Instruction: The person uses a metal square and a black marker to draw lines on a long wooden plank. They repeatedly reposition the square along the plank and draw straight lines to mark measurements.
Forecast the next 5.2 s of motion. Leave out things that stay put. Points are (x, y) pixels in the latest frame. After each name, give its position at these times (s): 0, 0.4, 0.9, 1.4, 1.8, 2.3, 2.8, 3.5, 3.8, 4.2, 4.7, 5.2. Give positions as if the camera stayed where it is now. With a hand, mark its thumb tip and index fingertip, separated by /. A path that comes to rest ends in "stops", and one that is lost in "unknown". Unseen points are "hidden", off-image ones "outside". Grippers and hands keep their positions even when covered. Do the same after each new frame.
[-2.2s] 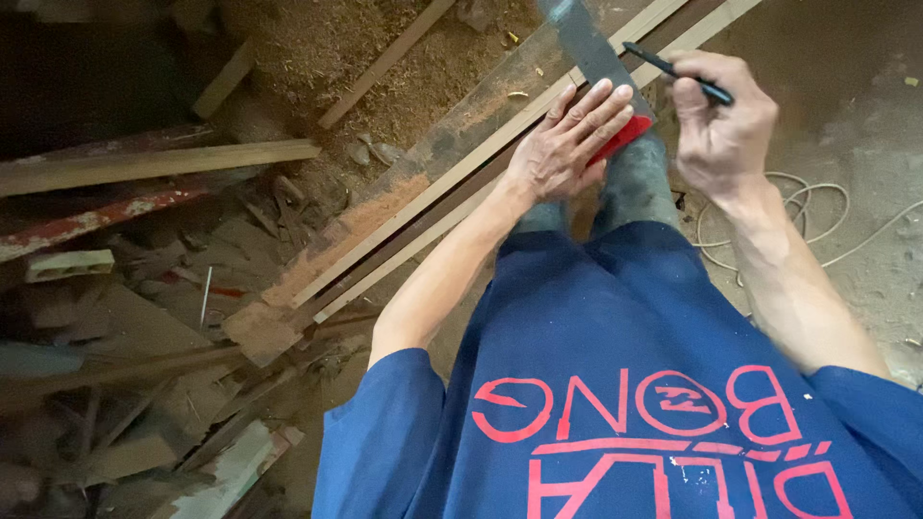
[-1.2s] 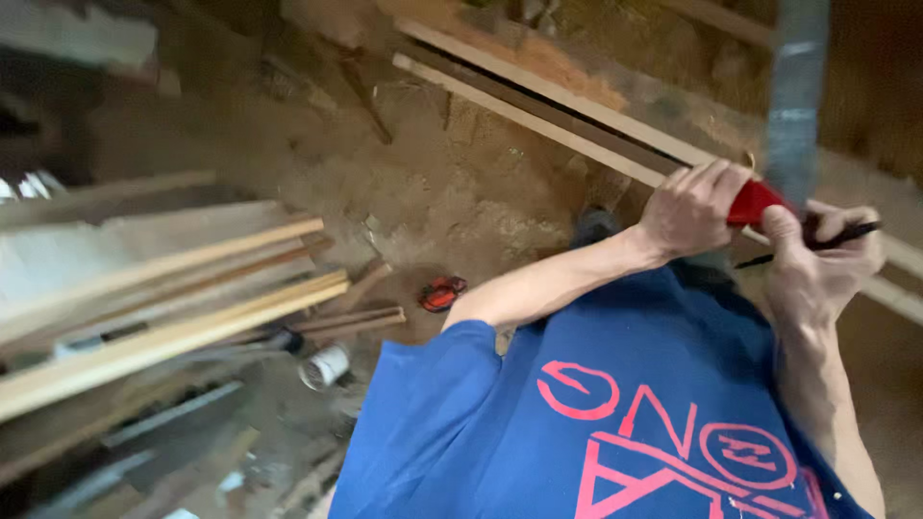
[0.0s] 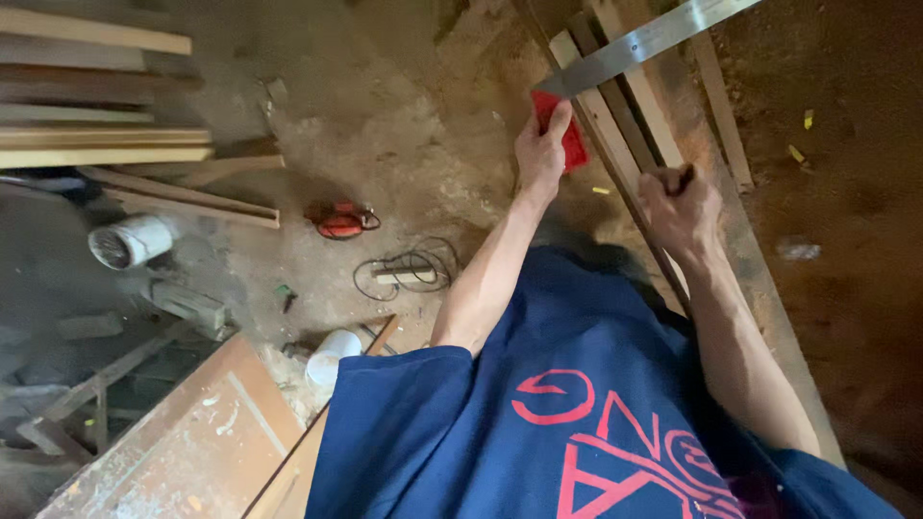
metal square with red handle: (613, 65) (626, 54) (626, 53) (629, 50) (620, 57) (646, 41) (646, 79) (646, 87) (647, 85) (645, 84) (642, 88) (670, 64)
black marker: (684, 180) (658, 148) (661, 145) (687, 54) (648, 6) (568, 64) (723, 27) (729, 73) (728, 81) (714, 88) (704, 31) (611, 76)
left hand: (561, 105)/(564, 110) (583, 100)/(580, 111) (587, 96)/(581, 119) (589, 96)/(582, 127) (589, 97)/(586, 113) (587, 100)/(576, 107) (604, 125)/(597, 141) (607, 132)/(601, 153) (605, 133)/(601, 152) (604, 132)/(600, 147) (604, 130)/(596, 143) (601, 135)/(591, 143)
right hand: (649, 178)/(665, 188) (628, 146)/(650, 159) (634, 147)/(651, 155) (705, 34)/(691, 57) (670, 2)/(651, 14) (567, 54)/(570, 54) (745, 9)/(743, 25) (755, 60)/(751, 67) (747, 67)/(745, 82) (731, 78)/(729, 87) (687, 20)/(679, 48) (609, 69)/(612, 71)

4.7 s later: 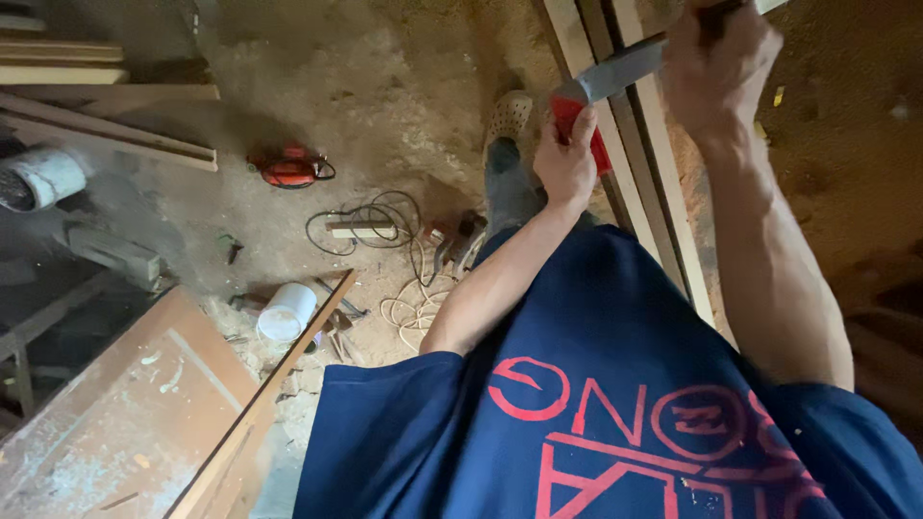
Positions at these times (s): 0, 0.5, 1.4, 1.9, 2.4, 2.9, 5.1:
metal square with red handle: (635, 66) (667, 41) (754, 277) (748, 422) (743, 407) (732, 487) (730, 400)
black marker: (714, 14) (609, 59) (788, 289) (749, 424) (743, 408) (762, 478) hidden
long wooden plank: (675, 202) (675, 202) (675, 202) (718, 393) (717, 378) (738, 415) (714, 310)
left hand: (590, 111)/(577, 121) (585, 115)/(572, 120) (717, 302)/(716, 269) (693, 354)/(708, 326) (720, 334)/(724, 316) (674, 380)/(714, 375) (683, 406)/(743, 401)
right hand: outside/(683, 30) (608, 50)/(611, 53) (867, 282)/(838, 280) (734, 418)/(739, 429) (729, 413)/(737, 418) (763, 473)/(761, 484) (815, 376)/(801, 354)

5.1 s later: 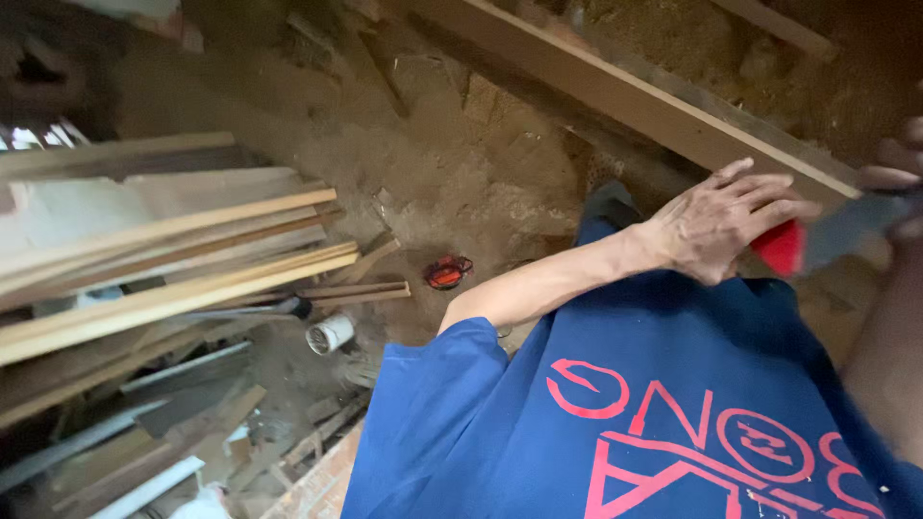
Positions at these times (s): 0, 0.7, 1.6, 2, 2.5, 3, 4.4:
metal square with red handle: (836, 234) (451, 33) (466, 39) (461, 37) (438, 27) (505, 32) (876, 217)
black marker: hidden (570, 67) (566, 74) (589, 80) (592, 103) (676, 99) hidden
left hand: (749, 264)/(804, 208) (493, 36)/(468, 47) (497, 33)/(473, 44) (498, 40)/(473, 52) (495, 37)/(468, 50) (538, 67)/(520, 63) (806, 237)/(838, 207)
right hand: outside (551, 65)/(556, 65) (556, 65)/(551, 65) (579, 75)/(573, 70) (586, 92)/(587, 82) (661, 74)/(662, 107) outside

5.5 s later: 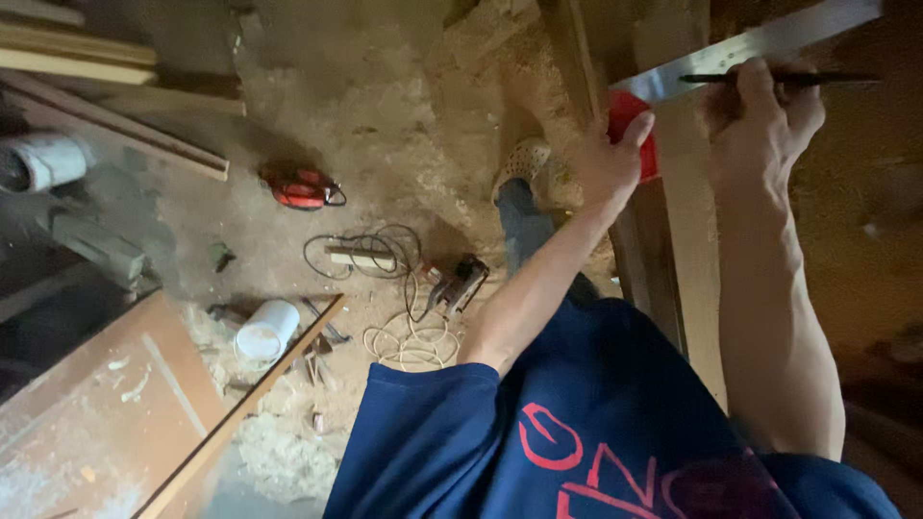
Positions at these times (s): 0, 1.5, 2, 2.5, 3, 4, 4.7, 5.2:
metal square with red handle: (685, 75) (660, 93) (686, 113) (684, 118) (674, 127) (775, 256) (692, 334) (701, 349)
black marker: (776, 78) (746, 37) (795, 85) (760, 97) (744, 98) hidden (648, 370) (640, 376)
left hand: (650, 114)/(630, 115) (645, 129)/(636, 136) (655, 150)/(643, 156) (653, 152)/(647, 158) (651, 153)/(644, 163) (729, 254)/(760, 233) (664, 351)/(723, 361) (654, 344)/(712, 362)
right hand: (756, 70)/(764, 76) (710, 41)/(702, 40) (775, 88)/(756, 96) (733, 95)/(723, 100) (717, 97)/(708, 102) (808, 268)/(786, 259) (638, 345)/(632, 360) (642, 348)/(631, 362)

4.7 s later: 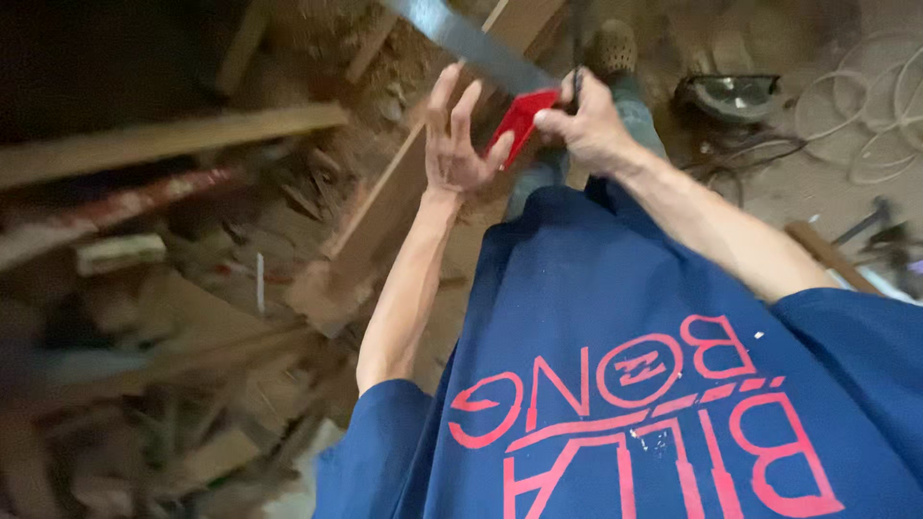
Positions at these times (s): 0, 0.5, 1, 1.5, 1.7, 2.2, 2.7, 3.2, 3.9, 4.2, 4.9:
metal square with red handle: (498, 65) (509, 39) outside outside outside outside outside outside outside outside hidden
black marker: (577, 65) (593, 65) outside outside outside outside outside outside outside outside hidden
left hand: (510, 129)/(474, 84) (509, 143)/(484, 89) (578, 97)/(566, 4) (600, 39)/outside (604, 31)/outside (610, 30)/outside (621, 12)/outside outside outside outside outside
right hand: (540, 118)/(570, 101) (544, 107)/(575, 97) (632, 1)/(664, 2) outside outside outside outside outside outside outside outside

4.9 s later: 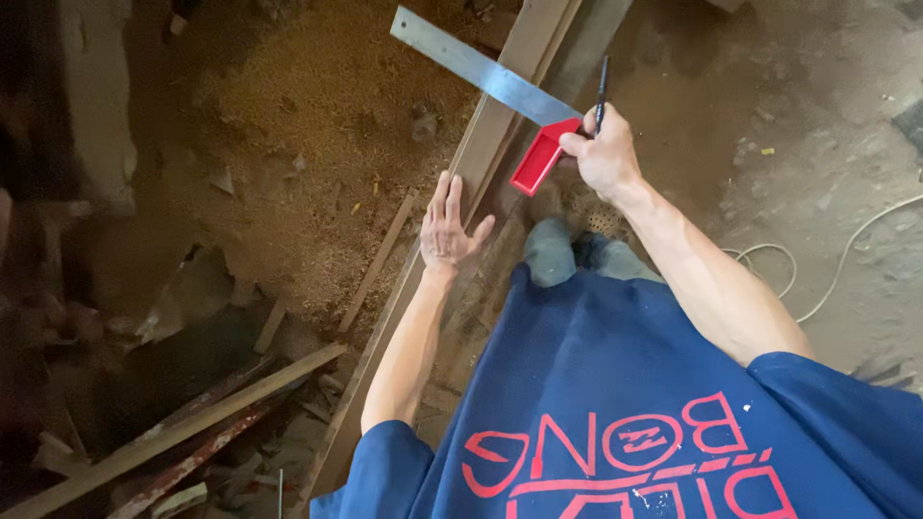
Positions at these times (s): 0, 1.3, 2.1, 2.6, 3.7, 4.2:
metal square with red handle: (512, 92) (529, 25) (544, 0) outside outside outside
black marker: (601, 98) outside outside outside outside outside
left hand: (492, 218)/(453, 177) (557, 114)/(561, 49) (571, 94)/(575, 24) (580, 84)/(583, 9) outside outside
right hand: (563, 134)/(591, 130) outside outside outside outside outside

